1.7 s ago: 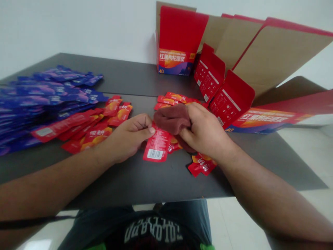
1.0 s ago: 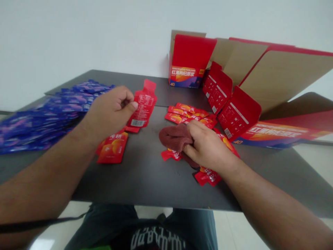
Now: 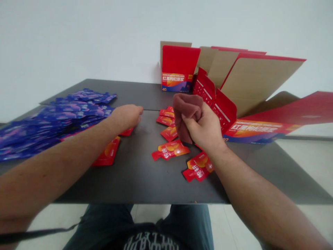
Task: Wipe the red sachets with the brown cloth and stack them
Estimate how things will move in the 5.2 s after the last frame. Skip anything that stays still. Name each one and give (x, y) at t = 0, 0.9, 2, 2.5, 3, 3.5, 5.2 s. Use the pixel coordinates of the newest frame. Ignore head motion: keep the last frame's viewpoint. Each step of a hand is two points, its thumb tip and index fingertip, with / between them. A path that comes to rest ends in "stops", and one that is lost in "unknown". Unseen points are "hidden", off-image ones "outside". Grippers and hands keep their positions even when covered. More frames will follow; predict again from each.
brown cloth: (186, 115) (196, 106) (164, 136) (166, 133) (155, 152) (166, 135) (163, 140)
red sachet: (170, 133) (175, 133) (150, 143) (149, 142) (151, 129) (149, 144) (148, 144)
left hand: (140, 118)/(141, 117) (174, 128)/(170, 130) (161, 139)/(161, 140) (159, 141)/(154, 143) (159, 144)/(153, 144) (158, 141)/(156, 143) (158, 143)/(153, 145)
right hand: (183, 114)/(184, 108) (194, 106)/(195, 100) (175, 138)/(171, 136) (173, 138)/(170, 136) (167, 145)/(164, 144) (172, 139)/(170, 138) (173, 140)/(171, 140)

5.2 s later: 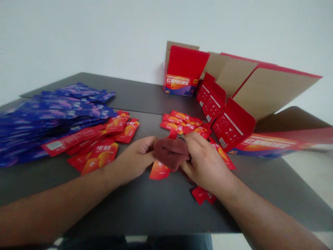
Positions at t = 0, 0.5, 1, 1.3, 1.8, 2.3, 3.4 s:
brown cloth: (171, 153) (176, 146) (166, 161) (176, 146) (171, 154) (168, 158) (170, 154)
red sachet: (161, 165) (163, 164) (164, 154) (163, 164) (161, 169) (159, 171) (161, 168)
left hand: (165, 155)/(159, 157) (166, 153)/(165, 155) (164, 155)/(159, 157) (165, 153)/(166, 155) (166, 155)/(164, 158) (168, 157)/(165, 158) (167, 154)/(161, 155)

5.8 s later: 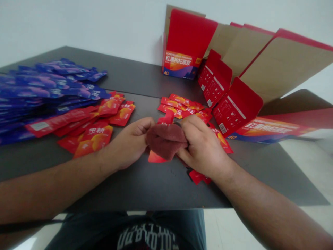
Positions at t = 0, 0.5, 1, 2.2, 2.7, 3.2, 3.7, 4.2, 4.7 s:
brown cloth: (166, 141) (170, 136) (166, 141) (164, 157) (181, 140) (184, 134) (183, 136) (158, 159) (165, 144)
red sachet: (159, 153) (160, 153) (159, 154) (161, 124) (144, 142) (158, 136) (159, 141) (164, 129) (164, 125)
left hand: (166, 136)/(155, 137) (167, 138)/(160, 137) (164, 135)/(156, 138) (160, 125)/(149, 129) (161, 131)/(145, 151) (159, 122)/(159, 129) (156, 129)/(151, 137) (159, 129)/(153, 137) (160, 130)/(153, 137)
right hand: (174, 142)/(171, 138) (179, 138)/(180, 139) (177, 143)/(176, 141) (172, 158)/(170, 156) (174, 141)/(172, 132) (176, 135)/(177, 129) (174, 133)/(174, 128) (172, 150)/(166, 146) (179, 141)/(176, 139)

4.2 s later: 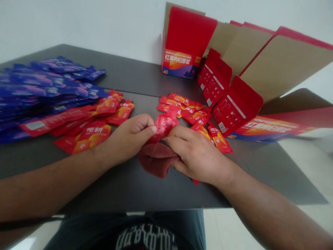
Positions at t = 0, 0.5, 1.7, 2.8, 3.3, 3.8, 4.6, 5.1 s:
brown cloth: (158, 159) (164, 143) (162, 145) (165, 142) (170, 133) (179, 122) (165, 143) (177, 132)
red sachet: (163, 128) (163, 124) (163, 123) (164, 124) (158, 146) (160, 143) (164, 124) (153, 130)
left hand: (158, 129)/(152, 136) (159, 129)/(152, 136) (158, 127)/(150, 134) (159, 130)/(151, 137) (160, 130)/(152, 136) (160, 130)/(152, 137) (160, 128)/(152, 134) (151, 116)/(144, 123)
right hand: (172, 150)/(165, 146) (178, 141)/(175, 138) (176, 145)/(170, 142) (179, 141)/(175, 138) (180, 138)/(179, 135) (183, 132)/(183, 128) (179, 144)/(177, 142) (181, 137)/(182, 135)

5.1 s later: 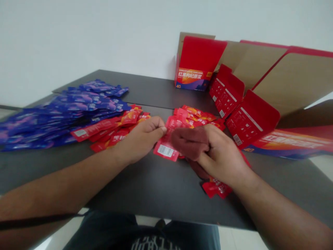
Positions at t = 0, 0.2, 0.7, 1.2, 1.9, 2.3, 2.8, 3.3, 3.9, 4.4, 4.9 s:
brown cloth: (190, 142) (196, 134) (189, 132) (191, 131) (226, 111) (220, 114) (216, 145) (191, 155) (196, 150) (180, 152) (176, 177)
red sachet: (169, 140) (152, 113) (132, 107) (135, 111) (128, 117) stops
red sachet: hidden (181, 150) (181, 150) (181, 150) (191, 151) (190, 149) (190, 153) (179, 158) (177, 152) (175, 150) hidden
left hand: (167, 128)/(161, 134) (145, 105)/(141, 111) (131, 107)/(129, 109) (135, 113)/(129, 113) (186, 142)/(181, 135) (181, 154)/(176, 142) (181, 142)/(178, 135) (186, 134)/(180, 123) (177, 137)/(170, 141) (176, 141)/(171, 144) unknown
right hand: (194, 147)/(195, 146) (198, 137)/(198, 132) (194, 137)/(195, 134) (196, 134)/(196, 129) (223, 110)/(225, 102) (217, 114)/(217, 106) (208, 148)/(199, 140) (188, 159)/(187, 153) (188, 152)/(183, 145) (192, 153)/(188, 152) (184, 164)/(178, 160)

